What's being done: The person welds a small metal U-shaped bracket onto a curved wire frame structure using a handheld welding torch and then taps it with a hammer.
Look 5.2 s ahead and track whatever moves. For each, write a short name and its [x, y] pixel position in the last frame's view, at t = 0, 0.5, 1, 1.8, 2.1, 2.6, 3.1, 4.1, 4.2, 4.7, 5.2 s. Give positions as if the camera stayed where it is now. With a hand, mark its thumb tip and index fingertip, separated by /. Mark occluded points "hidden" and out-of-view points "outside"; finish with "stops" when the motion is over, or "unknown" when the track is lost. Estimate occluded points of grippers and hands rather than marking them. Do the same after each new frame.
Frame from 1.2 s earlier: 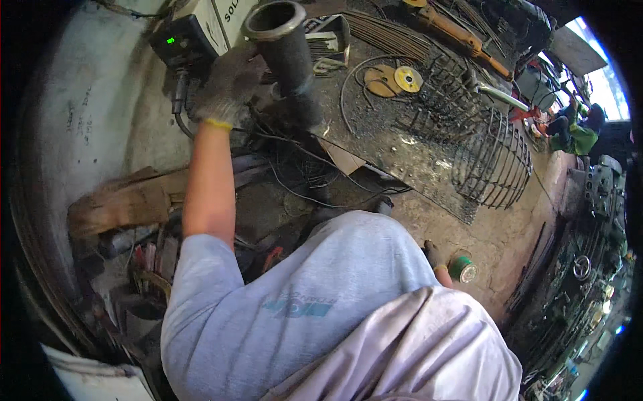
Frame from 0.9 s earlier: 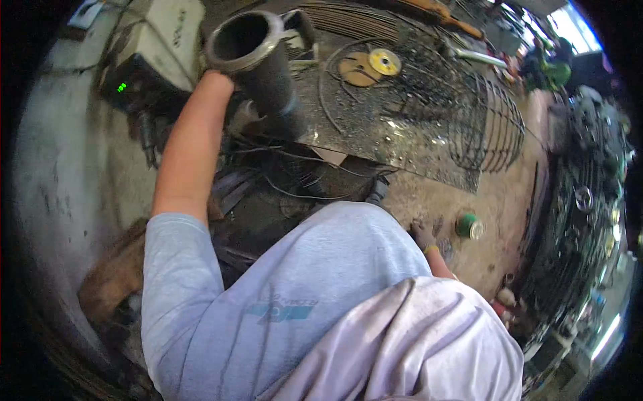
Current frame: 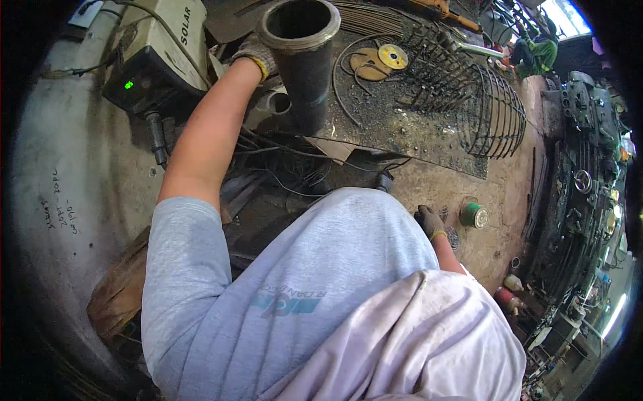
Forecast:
thin welding electrode rod: hidden hidden hidden hidden hidden [194, 111] [310, 168] hidden hidden hidden hidden
left hand: [284, 46]/[280, 32] [294, 49]/[291, 29] [264, 48]/[260, 33] [247, 64]/[240, 56] [257, 52]/[249, 45] [153, 134]/[155, 118] [297, 141]/[304, 134] [276, 138]/[278, 142] [271, 145]/[273, 149] [272, 175]/[266, 155] [278, 159]/[272, 155]
right hand: [417, 207]/[415, 206] [416, 214]/[417, 215] [419, 214]/[419, 217] [410, 196]/[408, 202] [415, 198]/[416, 193] [426, 184]/[422, 182] [369, 172]/[359, 161] [336, 187]/[328, 180] [353, 183]/[340, 174] [367, 156]/[349, 143] [367, 146]/[350, 135]

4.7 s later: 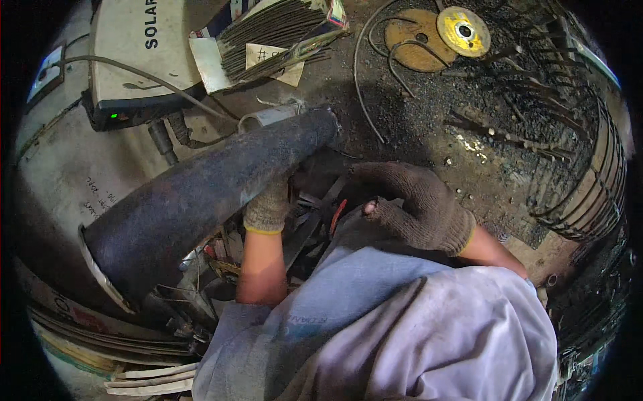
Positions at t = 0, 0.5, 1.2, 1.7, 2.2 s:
left hand: [293, 158]/[287, 137] [293, 152]/[293, 136] [298, 141]/[318, 130] [312, 135]/[327, 120] [313, 146]/[316, 130]
right hand: [369, 209]/[361, 173] [373, 196]/[364, 162] [370, 191]/[363, 156] [327, 176]/[331, 107] [314, 160]/[330, 102]

